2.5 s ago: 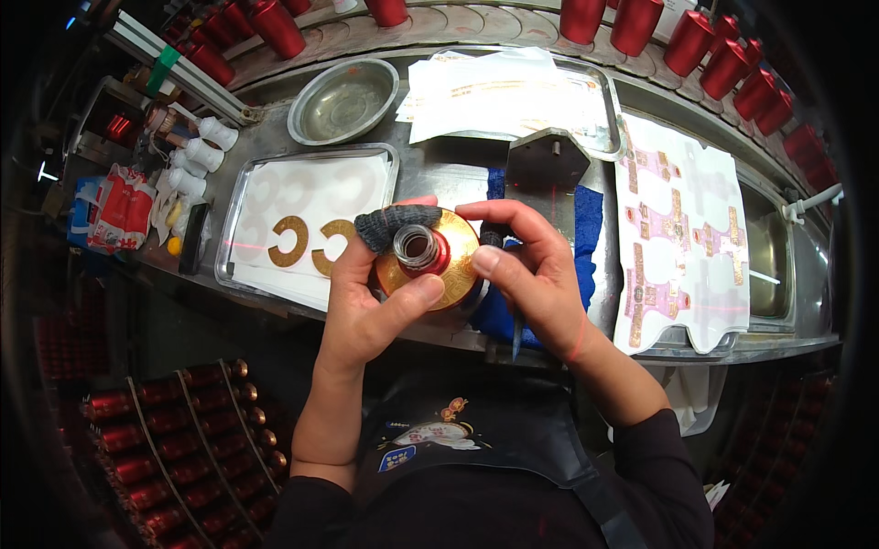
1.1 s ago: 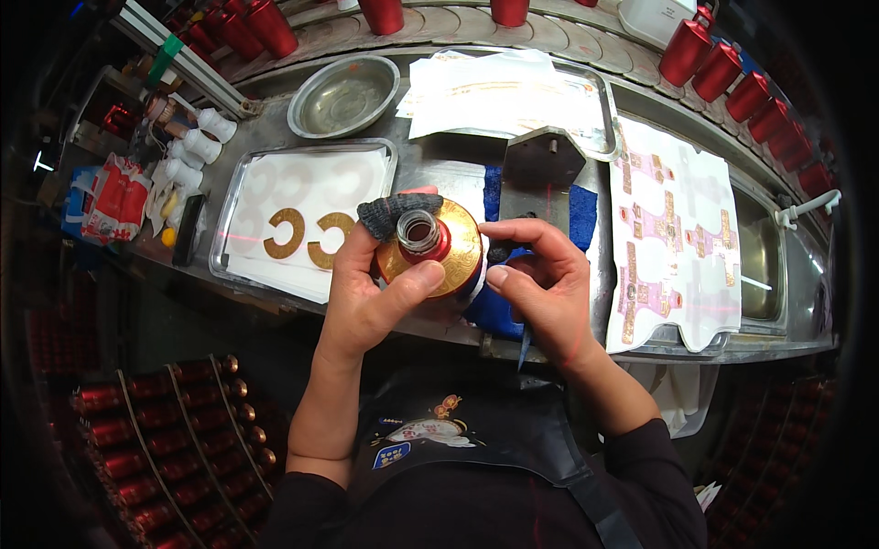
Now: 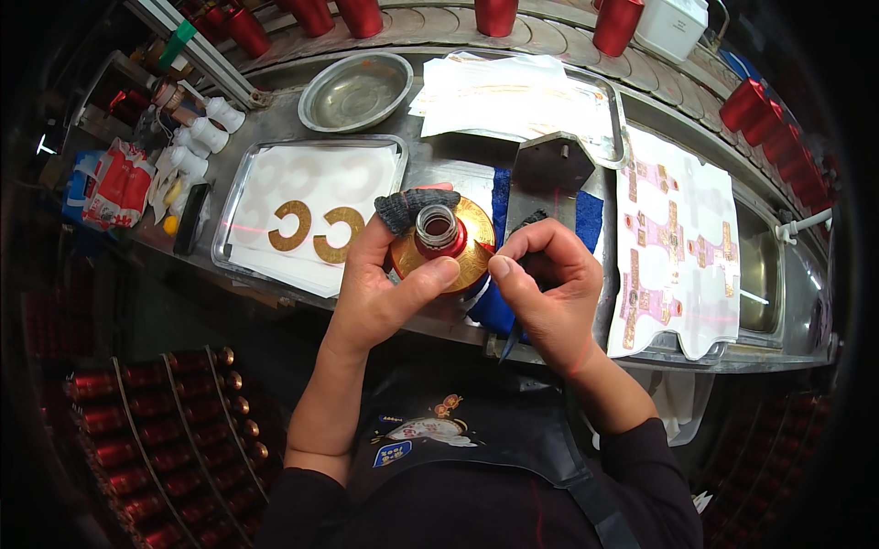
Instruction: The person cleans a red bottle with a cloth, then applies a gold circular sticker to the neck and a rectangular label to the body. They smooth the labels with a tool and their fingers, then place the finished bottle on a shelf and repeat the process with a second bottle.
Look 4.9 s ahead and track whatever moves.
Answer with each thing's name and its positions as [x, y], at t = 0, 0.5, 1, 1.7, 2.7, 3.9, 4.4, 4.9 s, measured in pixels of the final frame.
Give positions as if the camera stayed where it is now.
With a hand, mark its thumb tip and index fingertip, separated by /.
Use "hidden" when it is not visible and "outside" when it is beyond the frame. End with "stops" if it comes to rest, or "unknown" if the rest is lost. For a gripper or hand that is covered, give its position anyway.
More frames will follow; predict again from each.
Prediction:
dark blue scraper card: [511, 340] [520, 338] [515, 339] [518, 320] [528, 318] [506, 317] [552, 234] [547, 226]
left hand: [450, 267]/[445, 193] [463, 278]/[439, 195] [466, 273]/[443, 209] [465, 248]/[440, 211] [460, 257]/[432, 199] [460, 256]/[431, 197] [461, 284]/[428, 200] [470, 301]/[442, 212]
right hand: [488, 268]/[501, 261] [497, 263]/[498, 247] [495, 260]/[508, 254] [493, 235]/[502, 233] [500, 237]/[497, 225] [478, 223]/[499, 221] [566, 199]/[549, 204] [526, 225]/[536, 201]

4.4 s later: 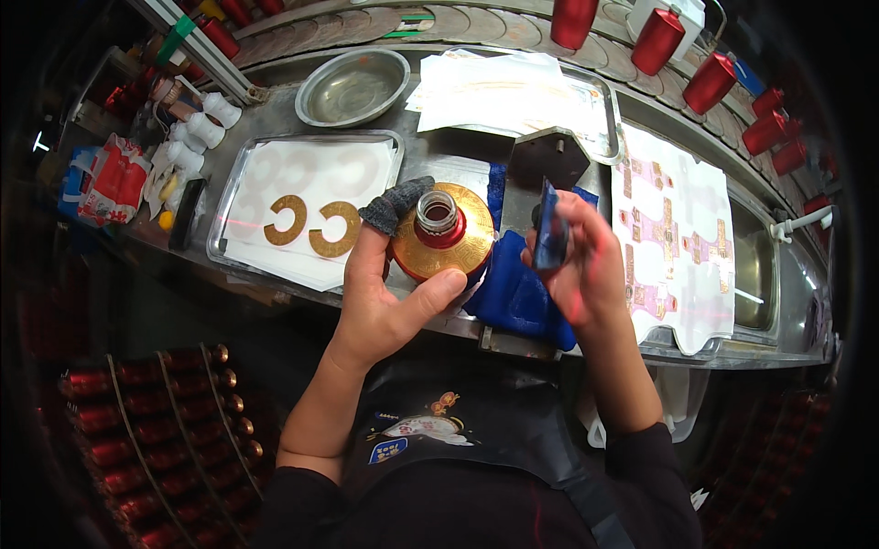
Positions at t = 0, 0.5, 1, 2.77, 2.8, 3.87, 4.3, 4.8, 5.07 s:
red bottle with gold shoulder: [442, 237] [444, 239] [447, 237] [465, 234] [464, 234] [470, 237] [458, 234] [456, 235] [448, 237]
dark blue scraper card: [548, 226] [543, 218] [560, 204] [471, 302] [490, 286] [496, 268] [491, 269] [475, 282] [487, 295]
left hand: [457, 276]/[423, 192] [467, 293]/[438, 204] [470, 291]/[437, 204] [491, 268]/[448, 188] [492, 268]/[447, 189] [498, 278]/[459, 194] [495, 275]/[445, 193] [486, 270]/[436, 195] [496, 265]/[430, 203]
right hand: [562, 191]/[545, 197] [522, 216]/[532, 193] [534, 201]/[543, 174] [488, 286]/[478, 288] [498, 278]/[492, 277] [498, 272]/[494, 264] [486, 273]/[491, 267] [477, 290]/[474, 282] [492, 306]/[486, 302]

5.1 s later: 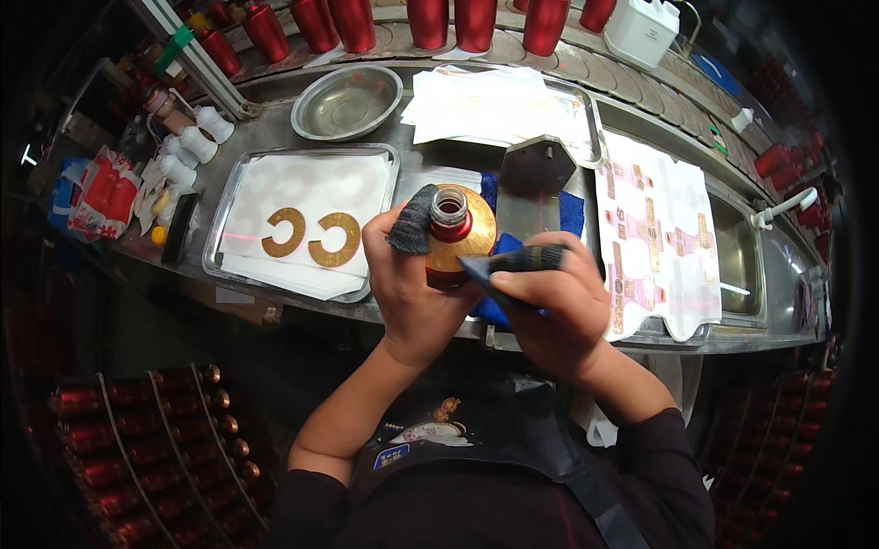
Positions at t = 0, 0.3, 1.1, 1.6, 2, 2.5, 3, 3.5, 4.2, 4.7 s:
red bottle with gold shoulder: [450, 240] [438, 242] [446, 244] [454, 250] [464, 254] [464, 254] [466, 239] [475, 227] [536, 242] [542, 247]
dark blue scraper card: [494, 287] [485, 312] [544, 191] [489, 172] [493, 171] [459, 139] [540, 223] [472, 306] [609, 310] [579, 330]
left hand: [495, 265]/[434, 209] [473, 272]/[417, 215] [470, 322]/[408, 198] [454, 309]/[443, 194] [477, 322]/[452, 201] [481, 318]/[456, 207] [505, 284]/[447, 204] [498, 263]/[442, 196] [565, 223]/[497, 173] [568, 241]/[500, 197]
right hand: [498, 299]/[495, 292] [485, 305]/[492, 288] [498, 206]/[511, 188] [469, 177]/[477, 162] [464, 179]/[474, 164] [444, 171]/[454, 154] [519, 234]/[523, 212] [491, 285]/[475, 280] [602, 270]/[589, 268] [558, 309]/[571, 258]

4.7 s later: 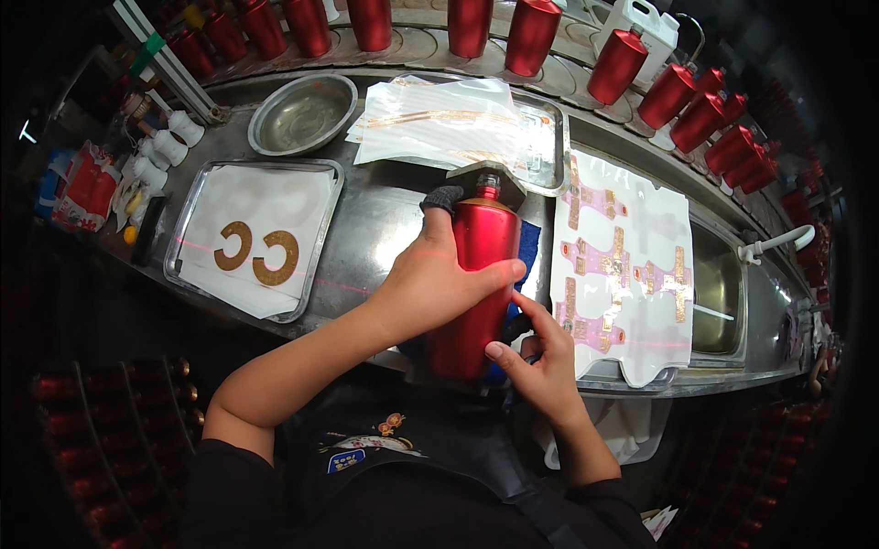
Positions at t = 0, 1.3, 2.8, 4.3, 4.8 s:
dark blue scraper card: [514, 371] hidden [526, 433] stops
left hand: [508, 275]/[441, 221] [354, 109]/[340, 99] [422, 339]/[409, 305] [436, 346]/[421, 276] [437, 344]/[419, 273]
right hand: [491, 347]/[514, 291] [521, 330]/[529, 288] [509, 372]/[518, 376] [510, 375]/[515, 383] [516, 374]/[521, 380]

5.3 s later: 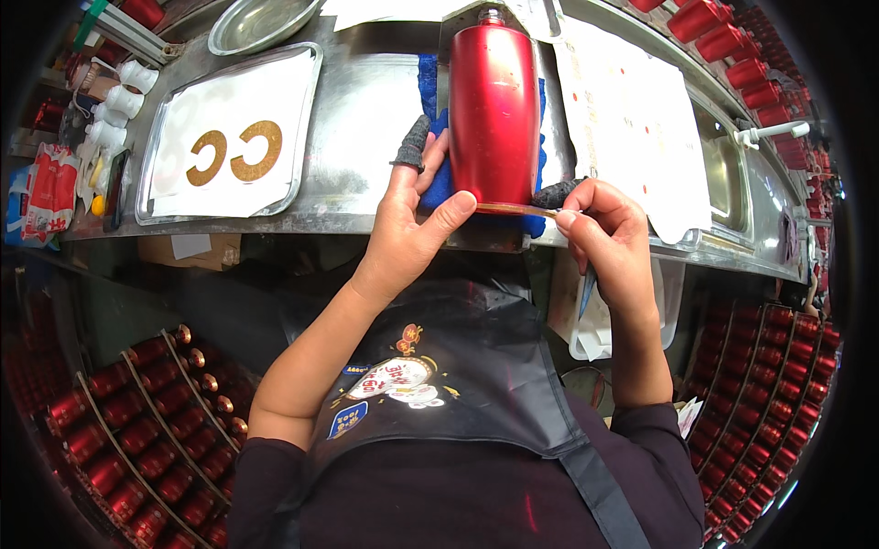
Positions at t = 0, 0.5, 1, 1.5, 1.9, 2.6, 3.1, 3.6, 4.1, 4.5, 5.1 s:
left hand: [471, 196]/[429, 128] [470, 199]/[433, 133] [491, 199]/[452, 151] [452, 186]/[437, 143] [474, 200]/[430, 135] [462, 250]/[459, 219] [486, 241]/[477, 222] [456, 235]/[487, 210] [505, 211]/[519, 181] [451, 252]/[447, 203] [478, 234]/[489, 216]
right hand: [559, 217]/[567, 225] [562, 217]/[567, 226] [565, 216]/[570, 224] [561, 214]/[566, 226] [557, 216]/[565, 224] [551, 215]/[560, 223] [544, 215]/[554, 221] [549, 218]/[557, 225] [537, 219]/[543, 221] [554, 230]/[559, 232] [547, 217]/[551, 223]

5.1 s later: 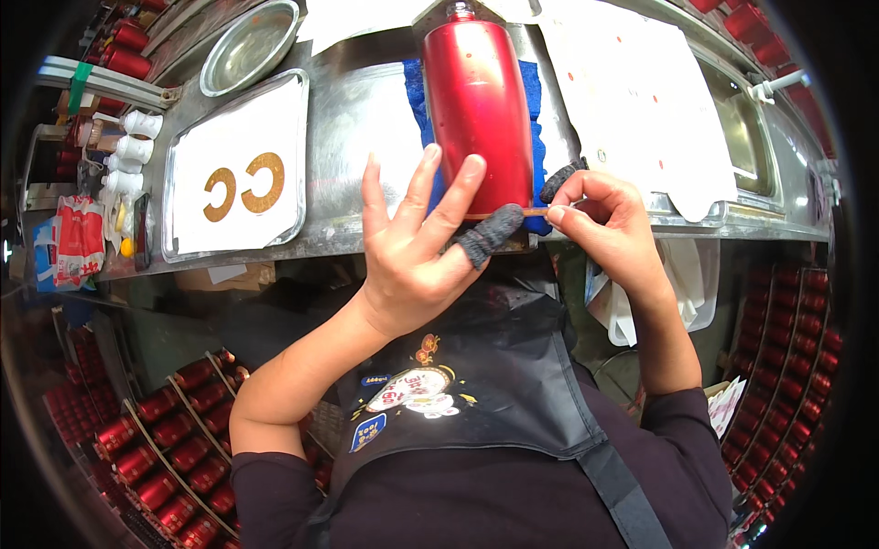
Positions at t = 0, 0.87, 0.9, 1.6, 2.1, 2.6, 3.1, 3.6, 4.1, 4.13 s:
thin gold strip label: [526, 211] [516, 215] [517, 215] [500, 218] [515, 215] [500, 216] [513, 215] [496, 215] [513, 216] [514, 215]
left hand: [482, 239]/[490, 220] [469, 247]/[470, 224] [471, 246]/[473, 223] [466, 249]/[451, 203] [470, 246]/[483, 218] [484, 236]/[466, 170] [465, 249]/[468, 209] [480, 228]/[466, 164] [472, 247]/[472, 217] [473, 244]/[476, 217]

